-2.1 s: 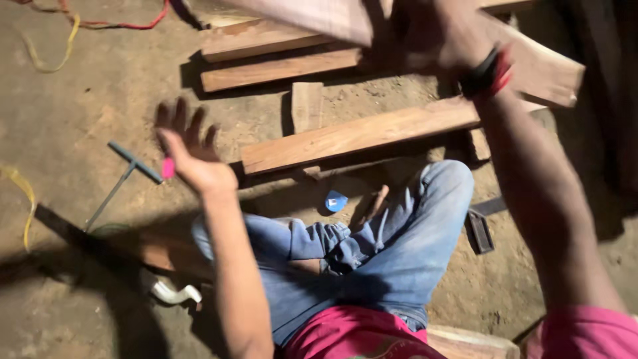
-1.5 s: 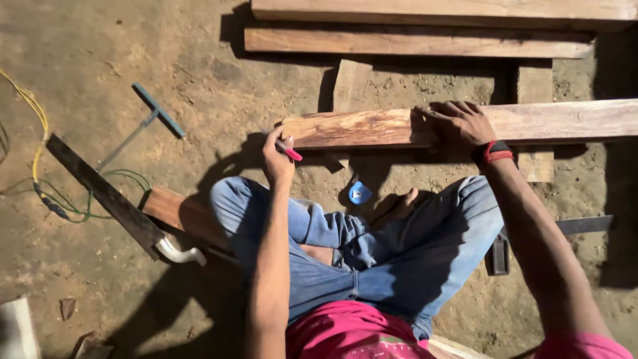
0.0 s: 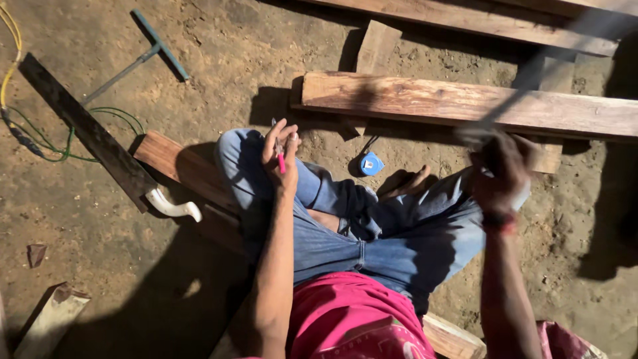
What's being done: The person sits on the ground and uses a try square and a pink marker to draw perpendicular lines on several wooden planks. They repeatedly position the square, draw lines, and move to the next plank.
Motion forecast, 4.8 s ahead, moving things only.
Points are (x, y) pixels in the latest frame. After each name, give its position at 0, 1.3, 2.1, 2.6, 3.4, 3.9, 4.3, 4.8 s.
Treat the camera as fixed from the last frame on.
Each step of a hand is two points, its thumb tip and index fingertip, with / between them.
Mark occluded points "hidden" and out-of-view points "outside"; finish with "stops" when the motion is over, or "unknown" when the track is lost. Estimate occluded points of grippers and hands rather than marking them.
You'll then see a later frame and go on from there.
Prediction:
metal try square: (513, 98) (344, 72) (347, 59) (351, 53) (354, 55) (384, 62) (343, 61) (323, 66)
pen with pink cap: (278, 150) (288, 155) (320, 77) (324, 115) (327, 94) (278, 161) (280, 157) (283, 156)
left hand: (293, 131)/(283, 116) (306, 143)/(291, 126) (338, 62)/(335, 59) (341, 102)/(337, 100) (340, 87)/(338, 79) (296, 147)/(292, 144) (290, 142)/(289, 135) (293, 140)/(291, 133)
right hand: (472, 149)/(470, 144) (365, 131)/(364, 109) (364, 132)/(362, 111) (361, 132)/(359, 111) (361, 131)/(358, 111) (379, 137)/(383, 118) (356, 130)/(357, 110) (348, 131)/(346, 104)

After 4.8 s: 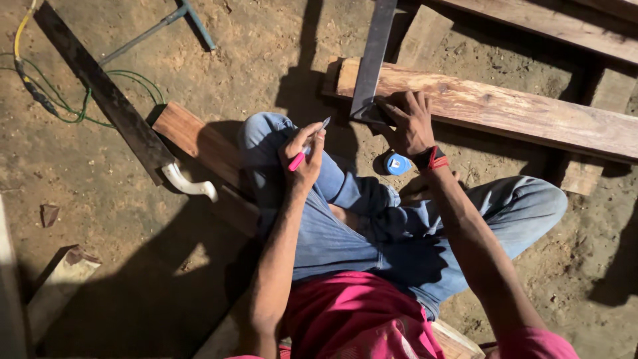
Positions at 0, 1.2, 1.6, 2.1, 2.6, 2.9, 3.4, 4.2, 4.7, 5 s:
metal try square: (372, 62) (370, 61) (369, 62) (371, 56) (370, 56) (361, 58) stops
pen with pink cap: (308, 147) (334, 82) (343, 96) (351, 65) (301, 141) (304, 140) (303, 141) (320, 93) (330, 106) (332, 63)
left hand: (320, 132)/(319, 124) (348, 66)/(348, 57) (362, 82)/(355, 78) (367, 51)/(363, 57) (315, 131)/(314, 123) (312, 127)/(310, 120) (312, 128)/(309, 120) (334, 80)/(333, 70) (350, 89)/(343, 85) (352, 45)/(353, 41)
right hand: (378, 126)/(380, 98) (375, 127)/(375, 103) (371, 131)/(374, 103) (374, 128)/(375, 103) (375, 126)/(375, 100) (369, 124)/(368, 98) (371, 125)/(371, 97) (367, 125)/(364, 101) stops

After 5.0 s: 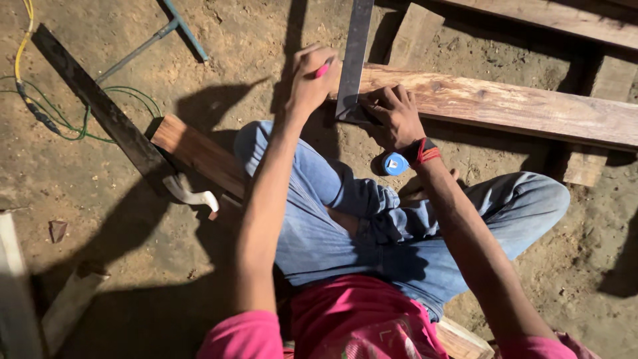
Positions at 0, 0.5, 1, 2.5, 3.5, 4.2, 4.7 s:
metal try square: (354, 60) (352, 58) (454, 122) (352, 64) (354, 59) (354, 56) (355, 52)
pen with pink cap: (325, 68) (324, 138) (393, 193) (317, 166) (329, 106) (324, 104) (330, 49)
left hand: (345, 49)/(345, 45) (332, 132)/(330, 124) (406, 199)/(410, 167) (335, 161)/(323, 140) (341, 96)/(341, 87) (335, 99)/(339, 96) (345, 44)/(347, 36)
right hand: (368, 127)/(362, 102) (367, 126)/(362, 103) (428, 188)/(441, 162) (367, 127)/(362, 99) stops

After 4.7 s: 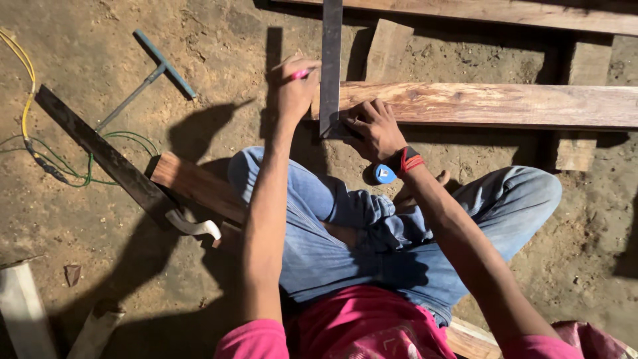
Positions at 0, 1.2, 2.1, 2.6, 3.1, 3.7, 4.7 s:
reddish-brown plank with mottled grain: (496, 105) (514, 110) (515, 108) (479, 109) (354, 107) (374, 111) (374, 111)
metal try square: (330, 72) (261, 152) (275, 147) (282, 150) (277, 135) (349, 113) (378, 100)
pen with pink cap: (304, 73) (267, 220) (280, 214) (281, 214) (278, 206) (364, 175) (337, 283)
left hand: (318, 66)/(319, 59) (306, 212)/(290, 194) (314, 206)/(302, 201) (316, 208)/(303, 193) (316, 199)/(301, 182) (376, 200)/(365, 166) (386, 166)/(378, 138)
right hand: (349, 140)/(342, 118) (504, 127)/(515, 78) (501, 126)/(518, 71) (486, 111)/(489, 75) (329, 125)/(331, 87) (380, 173)/(364, 168) (309, 318)/(288, 308)

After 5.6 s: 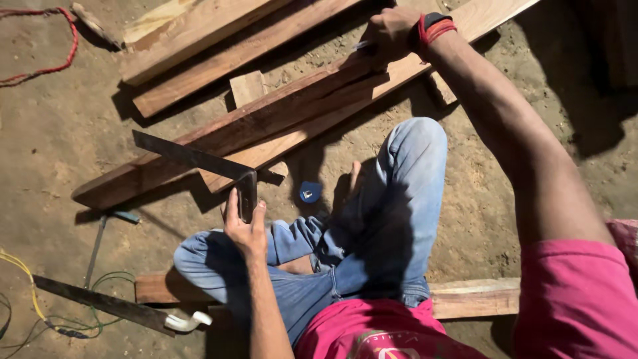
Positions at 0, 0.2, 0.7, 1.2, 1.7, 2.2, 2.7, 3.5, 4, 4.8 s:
reddish-brown plank with mottled grain: (239, 128) (237, 121) (226, 134) (239, 156) stops
metal try square: (214, 165) (208, 169) (216, 168) (250, 136) (321, 89) stops
pen with pink cap: (367, 44) (364, 39) (409, 81) (419, 86) (417, 96) (461, 79) (434, 110) (394, 40) (361, 82) (367, 106)
left hand: (263, 204)/(237, 190) (258, 207)/(233, 194) (266, 204)/(240, 191) (286, 181)/(263, 166) (334, 151)/(327, 131) (331, 152)/(327, 129) (333, 153)/(329, 129) (333, 151)/(329, 129) (328, 150)/(327, 133) (326, 151)/(328, 131)
right hand: (369, 70)/(376, 30) (365, 59)/(366, 36) (384, 92)/(375, 86) (390, 97)/(378, 86) (401, 104)/(372, 86) (449, 66)/(463, 39) (472, 73)/(455, 69) (384, 71)/(381, 62) (343, 86)/(343, 77) (349, 101)/(352, 103)

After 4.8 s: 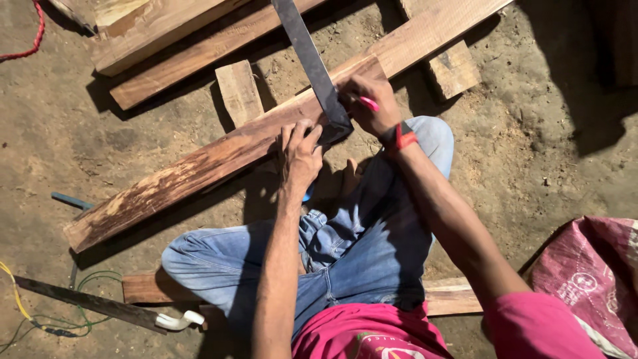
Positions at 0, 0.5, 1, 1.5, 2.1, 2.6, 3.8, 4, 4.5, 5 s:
metal try square: (318, 80) (318, 79) (322, 80) (336, 76) (335, 76) (336, 76) (336, 72) (335, 72) (336, 74) (342, 71)
pen with pink cap: (363, 101) (388, 128) (451, 108) (447, 110) (443, 110) (440, 110) (386, 106) (374, 84) (424, 129) (436, 126)
left hand: (320, 148)/(322, 127) (328, 147)/(323, 123) (329, 147)/(326, 121) (339, 142)/(337, 116) (339, 142)/(336, 118) (340, 141)/(336, 117) (337, 140)/(339, 117) (336, 142)/(336, 119) (341, 142)/(338, 116) (346, 137)/(344, 113)
right hand: (344, 95)/(347, 97) (370, 126)/(368, 121) (433, 97)/(442, 91) (426, 99)/(437, 92) (424, 100)/(434, 91) (419, 100)/(429, 91) (366, 103)/(364, 97) (354, 83)/(353, 76) (404, 122)/(401, 110) (417, 117)/(420, 102)

